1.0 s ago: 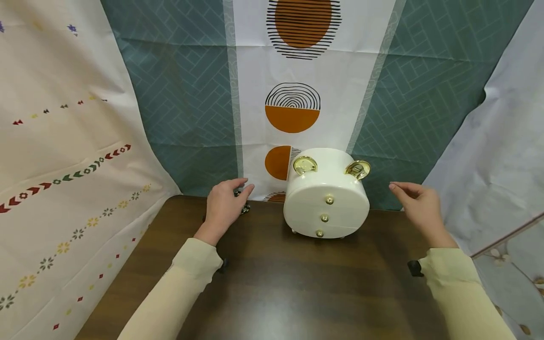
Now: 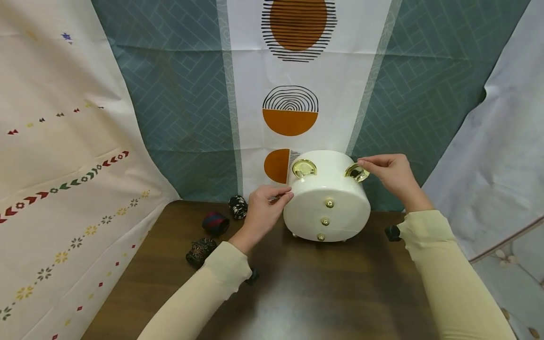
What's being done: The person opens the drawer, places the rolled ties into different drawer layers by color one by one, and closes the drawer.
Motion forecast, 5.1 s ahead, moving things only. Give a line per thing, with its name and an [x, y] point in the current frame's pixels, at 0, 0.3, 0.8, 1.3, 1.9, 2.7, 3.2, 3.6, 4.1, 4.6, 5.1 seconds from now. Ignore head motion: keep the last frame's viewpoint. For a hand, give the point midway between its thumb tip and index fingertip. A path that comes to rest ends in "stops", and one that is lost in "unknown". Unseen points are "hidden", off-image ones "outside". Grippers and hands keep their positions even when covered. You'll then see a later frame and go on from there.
cream arched top drawer with gold knob: [329, 202] [329, 202] [329, 202] [329, 202] [331, 202] [330, 203] [331, 204] [331, 209] [331, 213] [332, 217] [333, 219]
left hand: [290, 193] [304, 194] [325, 198] [330, 202] [331, 204] [330, 205] [329, 208] [329, 214] [331, 218] [333, 223] [334, 227]

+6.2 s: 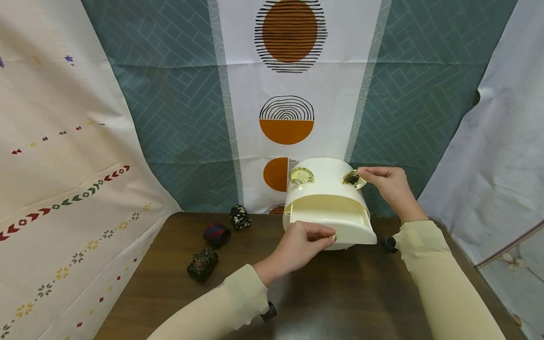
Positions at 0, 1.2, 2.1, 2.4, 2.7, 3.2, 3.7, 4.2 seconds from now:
dark rolled tie with brown floral pattern: [202, 264] [202, 264] [207, 266] [211, 267] [212, 267] [224, 261] [261, 213] [296, 185]
left hand: [334, 239] [203, 237] [198, 251] [208, 260] [211, 260] [221, 255] [256, 208] [286, 181]

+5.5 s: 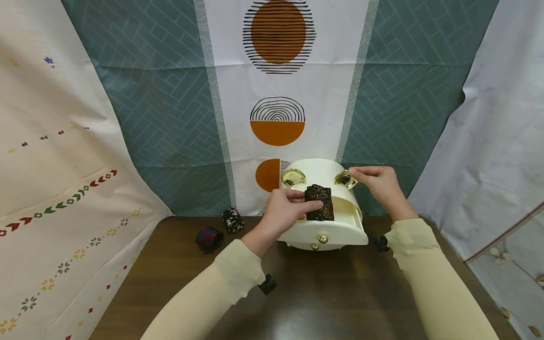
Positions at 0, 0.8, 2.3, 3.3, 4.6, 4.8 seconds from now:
dark rolled tie with brown floral pattern: [320, 203] [319, 209] [317, 213] [311, 214] [310, 207] [310, 207]
left hand: [312, 199] [313, 204] [315, 217] [308, 213] [319, 237] [324, 240]

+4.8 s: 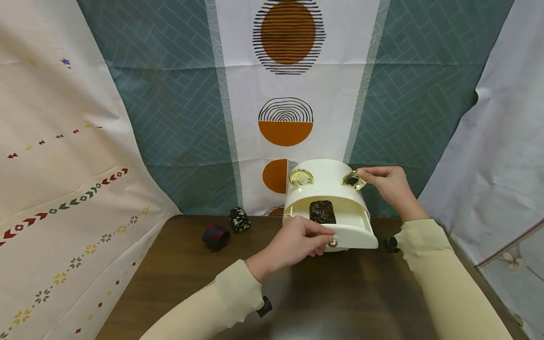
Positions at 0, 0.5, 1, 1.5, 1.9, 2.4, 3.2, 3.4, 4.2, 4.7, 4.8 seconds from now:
cream arched top drawer with gold knob: [332, 238] [333, 237] [332, 234] [331, 232] [331, 231] [331, 227] [330, 219] [330, 217] [329, 210] stops
left hand: [332, 241] [335, 243] [332, 242] [332, 239] [332, 238] [333, 234] [331, 224] [330, 222] [328, 214] stops

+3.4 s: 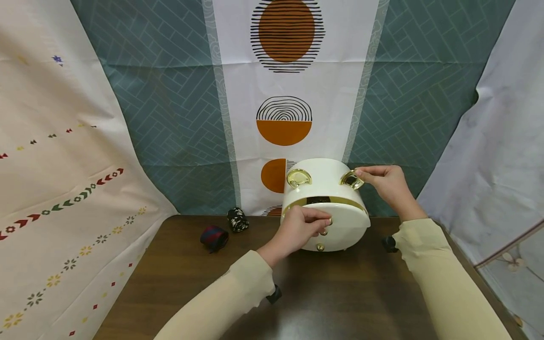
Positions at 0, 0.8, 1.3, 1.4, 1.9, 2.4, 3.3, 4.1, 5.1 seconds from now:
left hand: [329, 222] [328, 215] [328, 213] [328, 213] [327, 213] [320, 222] [323, 228] [325, 232] [324, 233]

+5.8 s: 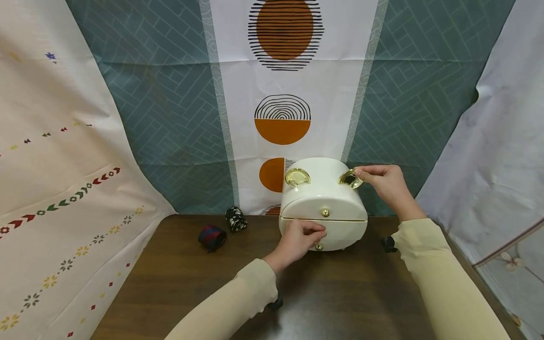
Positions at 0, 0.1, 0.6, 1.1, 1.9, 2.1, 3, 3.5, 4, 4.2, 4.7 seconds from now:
cream rectangular middle drawer with gold knob: [324, 232] [324, 232] [324, 234] [324, 235] [325, 238] [325, 239] [326, 242] [326, 245] [327, 248] stops
left hand: [324, 234] [324, 234] [325, 236] [324, 238] [325, 243] [325, 244] [325, 251] [327, 255] [327, 259] [328, 261] [329, 264]

